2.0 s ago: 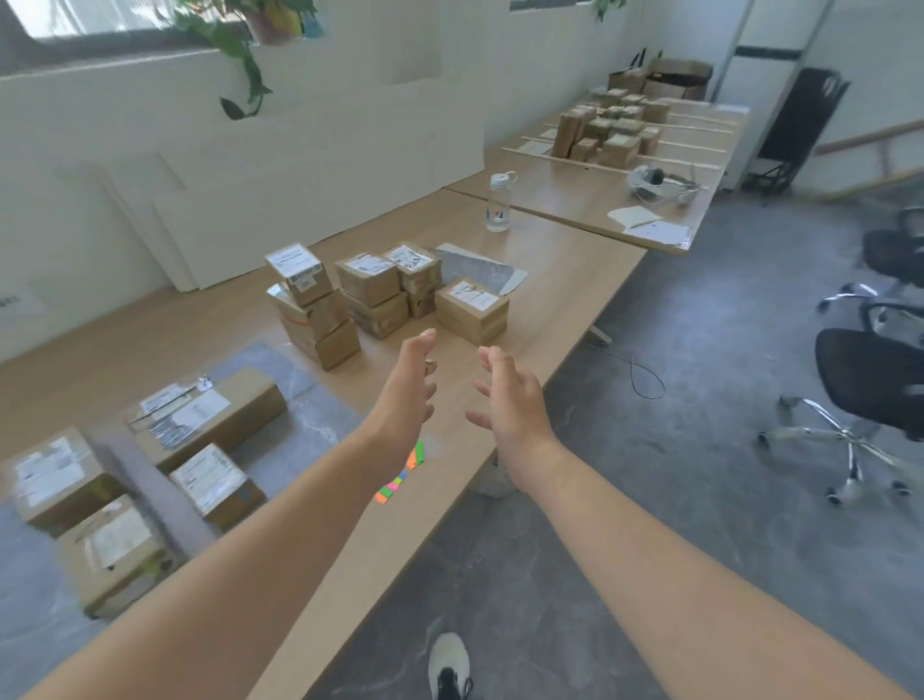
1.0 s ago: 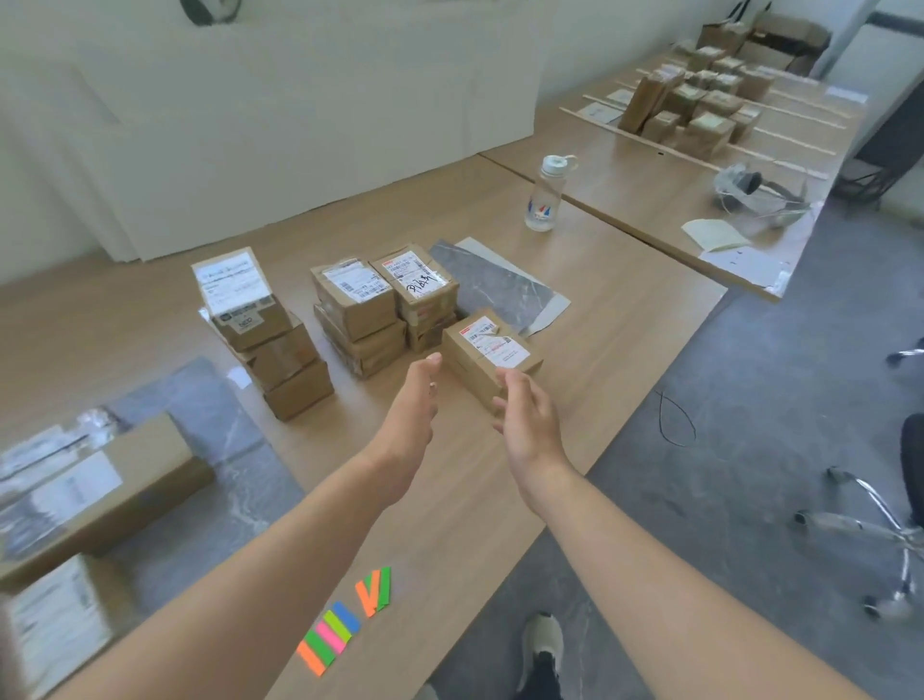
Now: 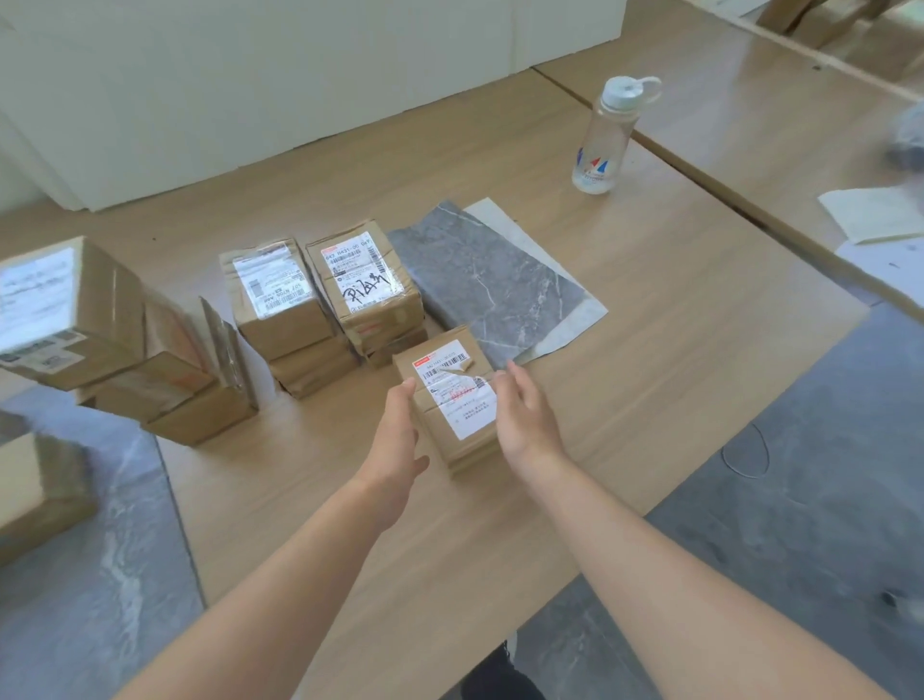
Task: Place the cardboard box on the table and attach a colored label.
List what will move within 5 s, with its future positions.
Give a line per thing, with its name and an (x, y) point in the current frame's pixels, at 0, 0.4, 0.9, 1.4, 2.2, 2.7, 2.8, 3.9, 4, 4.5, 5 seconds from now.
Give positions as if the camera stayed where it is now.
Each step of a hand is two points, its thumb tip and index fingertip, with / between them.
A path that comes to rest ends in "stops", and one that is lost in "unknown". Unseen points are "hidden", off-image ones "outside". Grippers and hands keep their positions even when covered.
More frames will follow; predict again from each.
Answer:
cardboard box with red-marked torn shipping label: (453, 395) (453, 410) (433, 406) (297, 419) outside hidden hidden outside outside outside outside
left hand: (411, 381)/(431, 379) (412, 392)/(449, 395) (362, 393)/(403, 393) (91, 419)/(190, 436) unknown
right hand: (501, 372)/(506, 360) (495, 382)/(479, 412) (479, 385)/(465, 413) (328, 424)/(317, 498) unknown

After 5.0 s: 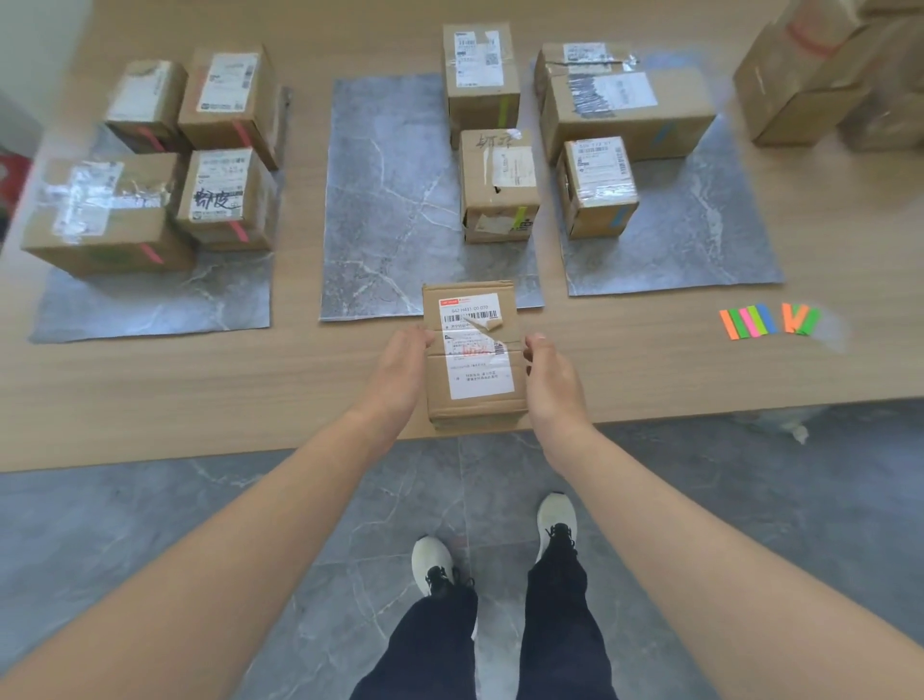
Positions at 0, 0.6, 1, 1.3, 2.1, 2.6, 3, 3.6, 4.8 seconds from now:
pink sticky label strip: hidden hidden hidden hidden (742, 321) (742, 321) (745, 324) (749, 320) (799, 245)
left hand: (425, 330)/(445, 330) (591, 253)/(595, 251) (709, 273)/(704, 282) (754, 274)/(753, 286) (762, 279)/(764, 289) (743, 321)/(744, 327) (746, 342)/(744, 333) (754, 350)/(750, 336) (802, 257)/(792, 260)
right hand: (538, 338)/(507, 364) (668, 288)/(625, 288) (784, 288)/(748, 291) (792, 330)/(768, 302) (747, 333)/(747, 322) (748, 336)/(746, 324) (753, 324)/(752, 325) (761, 316)/(758, 319) (811, 269)/(809, 259)

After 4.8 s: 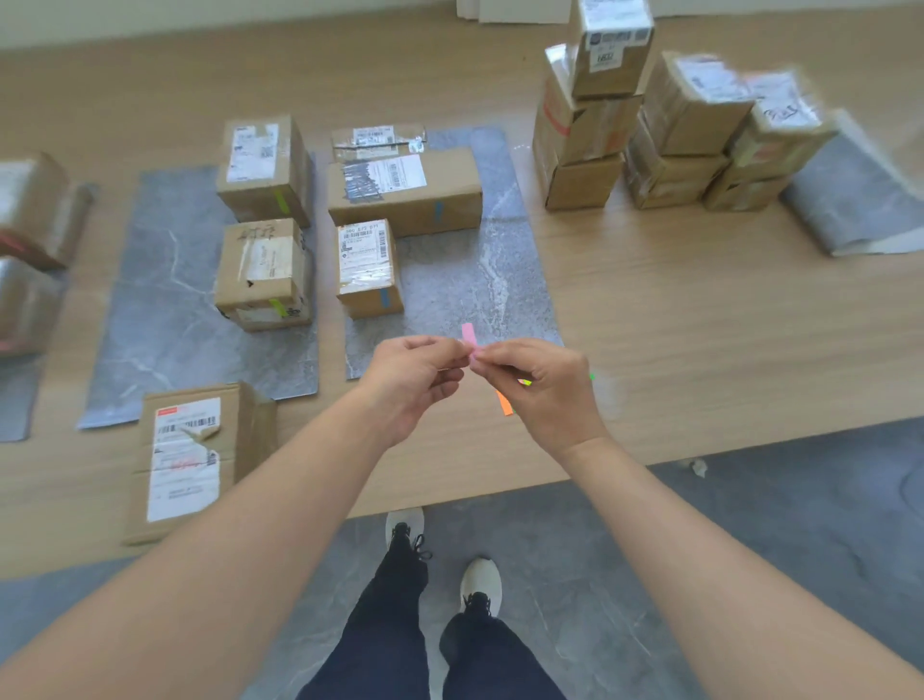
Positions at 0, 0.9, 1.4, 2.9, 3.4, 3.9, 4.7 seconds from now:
cardboard box with red-marked torn shipping label: (195, 458) (195, 458) (195, 458) (195, 469) outside outside outside
pink sticky label strip: (471, 339) (251, 490) (285, 494) outside stops
left hand: (473, 351)/(469, 353) (151, 566)/(151, 570) (199, 566)/(202, 567) (66, 519)/(110, 518) outside unknown
right hand: (479, 364)/(481, 352) (213, 501)/(207, 493) (209, 546)/(187, 520) (204, 475)/(187, 488) outside outside outside

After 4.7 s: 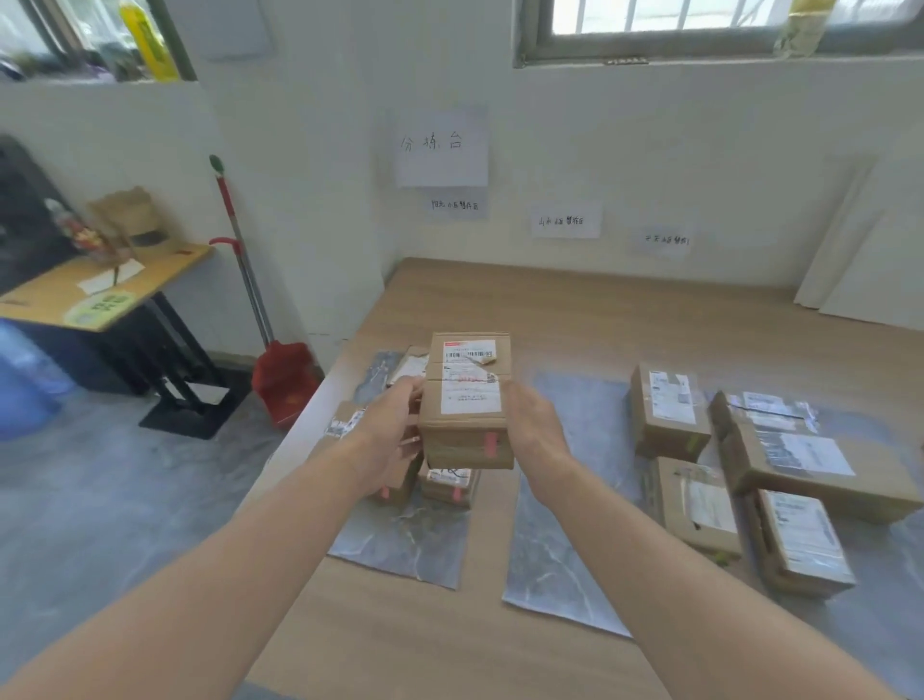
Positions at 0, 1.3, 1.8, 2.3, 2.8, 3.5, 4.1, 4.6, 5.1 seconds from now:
cardboard box with red-marked torn shipping label: (468, 397) (470, 368) stops
left hand: (420, 380)/(443, 395) (433, 341)/(443, 345) (432, 335)/(443, 337) (463, 332)/(470, 340) (533, 379)/(553, 385) outside outside outside outside
right hand: (506, 383)/(489, 401) (489, 346)/(504, 351) (510, 343)/(514, 345) (542, 346)/(540, 348) (618, 424)/(611, 421) outside unknown

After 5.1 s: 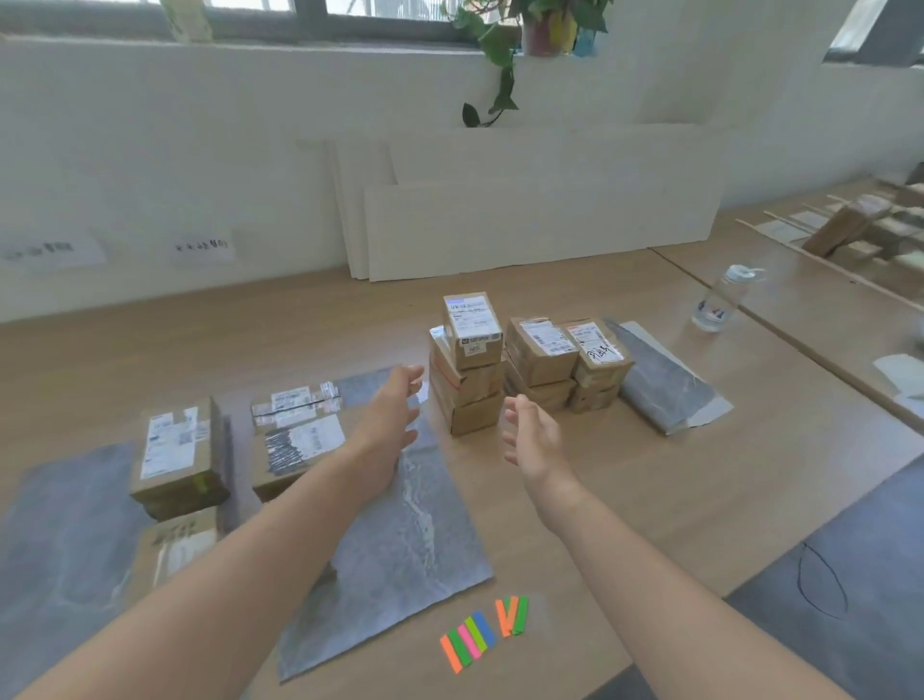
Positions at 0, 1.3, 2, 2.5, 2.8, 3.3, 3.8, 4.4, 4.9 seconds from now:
small cardboard box with blue-marked shipping label: (472, 329) (479, 326) (448, 346) (370, 434) (342, 479) (339, 601) outside outside outside
left hand: (413, 370)/(425, 368) (469, 309)/(485, 314) (411, 343)/(439, 350) (290, 453)/(335, 457) (254, 524)/(306, 515) (259, 667)/(305, 642) outside outside outside/(294, 691)
right hand: (519, 400)/(497, 411) (535, 291)/(496, 313) (506, 323)/(470, 342) (432, 418)/(387, 440) (407, 459)/(361, 486) (406, 572)/(367, 606) (377, 679)/outside outside outside

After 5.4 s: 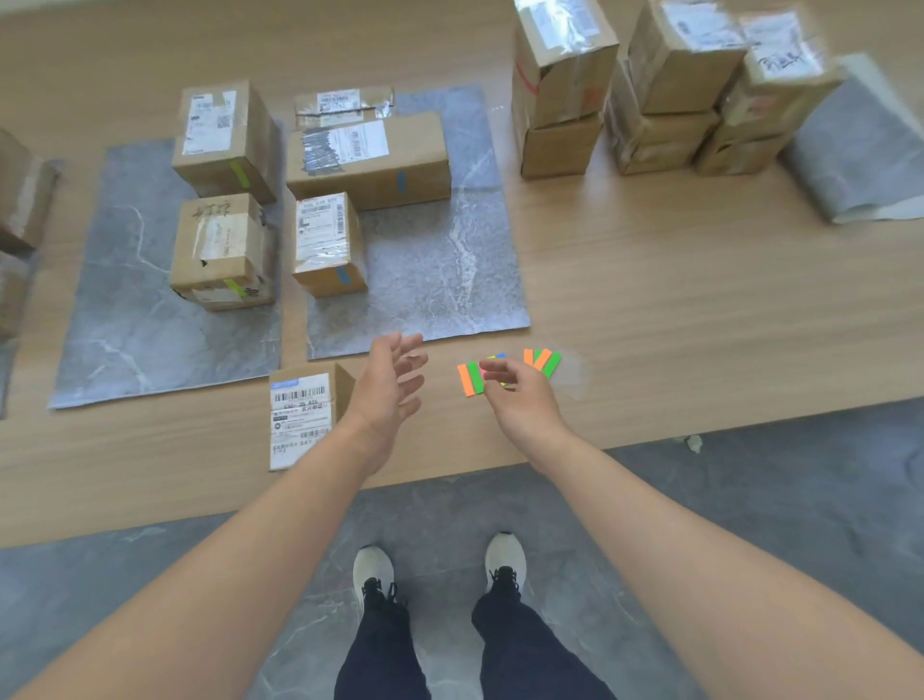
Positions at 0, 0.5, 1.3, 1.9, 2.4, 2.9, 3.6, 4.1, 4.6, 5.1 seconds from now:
pink sticky label strip: hidden (490, 373) (493, 373) (491, 365) (495, 363) (480, 331) (370, 426) (314, 491) (326, 484) (329, 465)
left hand: (396, 337)/(429, 338) (447, 337)/(472, 346) (470, 378)/(481, 375) (470, 404)/(495, 374) (475, 404)/(497, 374) (478, 333)/(473, 348) (365, 428)/(370, 424) (314, 492)/(286, 489) (318, 488)/(290, 495) (232, 473)/(248, 484)
right hand: (491, 382)/(480, 367) (503, 382)/(492, 369) (497, 378)/(490, 369) (499, 381)/(498, 379) (515, 348)/(508, 336) (486, 353)/(496, 346) (419, 414)/(412, 407) (362, 450)/(333, 438) (327, 466)/(332, 455) (338, 461)/(331, 446)

